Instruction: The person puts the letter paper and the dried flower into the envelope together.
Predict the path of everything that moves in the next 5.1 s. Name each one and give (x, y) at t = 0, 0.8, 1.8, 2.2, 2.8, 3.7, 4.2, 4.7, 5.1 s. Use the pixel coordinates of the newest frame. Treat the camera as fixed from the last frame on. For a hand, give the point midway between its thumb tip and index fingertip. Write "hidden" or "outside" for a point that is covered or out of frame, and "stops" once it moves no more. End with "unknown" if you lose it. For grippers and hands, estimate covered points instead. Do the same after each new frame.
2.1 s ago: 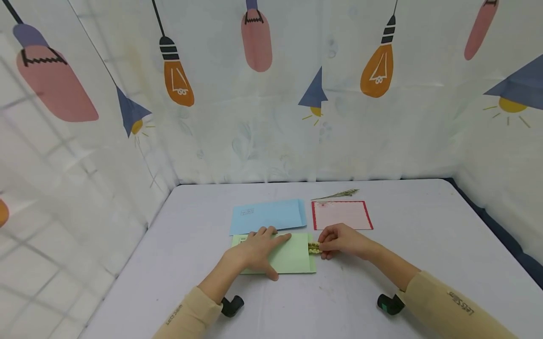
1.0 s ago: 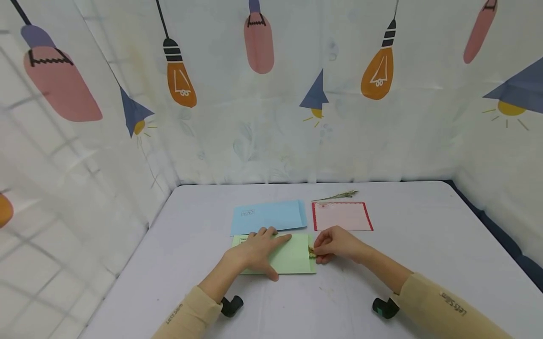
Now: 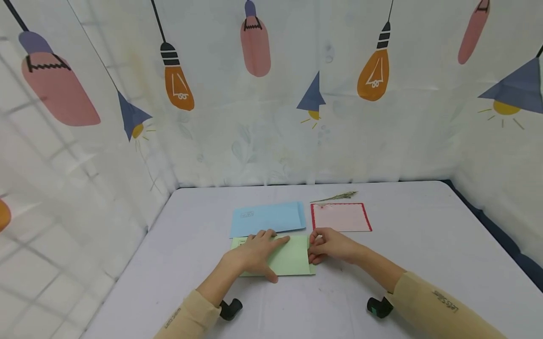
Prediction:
left hand: (276, 261) (280, 237) (275, 223) (274, 220) (276, 220) (273, 220) stops
right hand: (302, 251) (307, 248) (304, 235) (300, 227) (298, 217) (292, 216) (292, 216) (299, 220) (310, 219)

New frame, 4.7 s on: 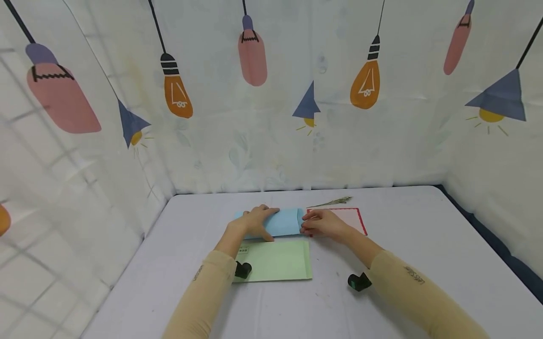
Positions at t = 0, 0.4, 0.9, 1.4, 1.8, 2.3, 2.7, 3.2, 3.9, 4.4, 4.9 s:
right hand: (295, 225) (306, 223) (327, 220) (348, 214) (357, 213) (352, 218) (350, 217) (351, 217) (355, 215) (354, 210) (346, 214)

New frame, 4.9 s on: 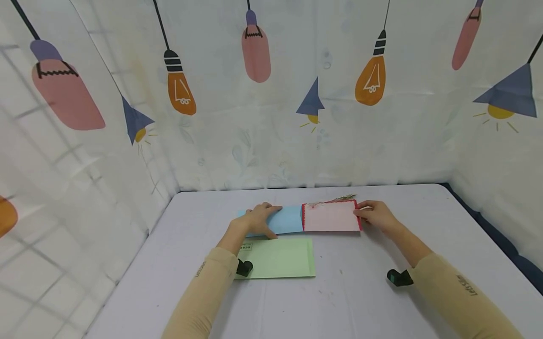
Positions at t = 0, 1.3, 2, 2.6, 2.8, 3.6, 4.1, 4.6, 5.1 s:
pink letter paper with red border: (332, 217) (323, 218) (316, 218) (313, 218) (312, 217) (311, 217) (310, 217) (309, 218) (306, 219)
right hand: (350, 212) (339, 213) (331, 214) (325, 214) (322, 215) (317, 214) (313, 216) (309, 216) (304, 217)

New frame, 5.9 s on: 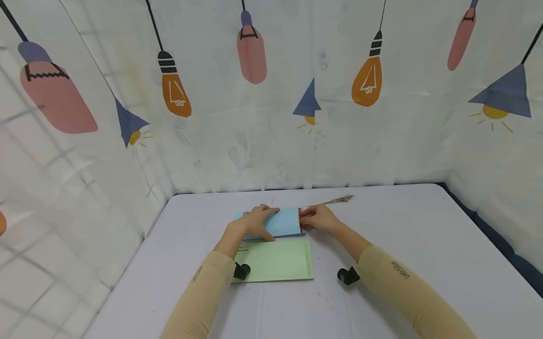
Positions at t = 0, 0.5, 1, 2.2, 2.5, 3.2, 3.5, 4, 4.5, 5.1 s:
thin green dried flower sprig: (334, 201) (334, 201) (334, 201) (333, 201) (333, 200) (333, 200) (332, 200) (331, 199) (325, 201) (316, 204)
right hand: (293, 220) (292, 219) (304, 219) (342, 200) (341, 197) (341, 203) (340, 204) (339, 205) (333, 207) (326, 211)

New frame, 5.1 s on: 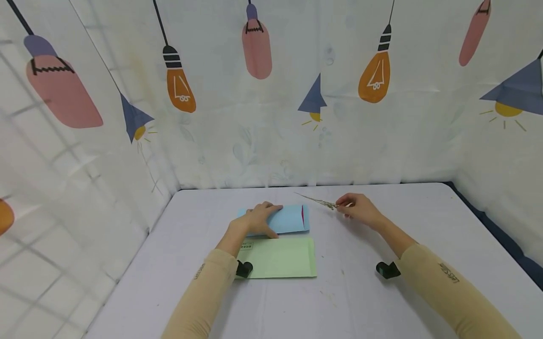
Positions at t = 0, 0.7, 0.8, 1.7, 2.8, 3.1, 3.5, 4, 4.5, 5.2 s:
thin green dried flower sprig: (321, 202) (321, 209) (321, 209) (327, 216) (321, 218) (316, 219) (312, 218) (308, 218) stops
right hand: (331, 209) (331, 215) (332, 216) (339, 221) (331, 220) (324, 220) (316, 221) (308, 220) (304, 220) (299, 219)

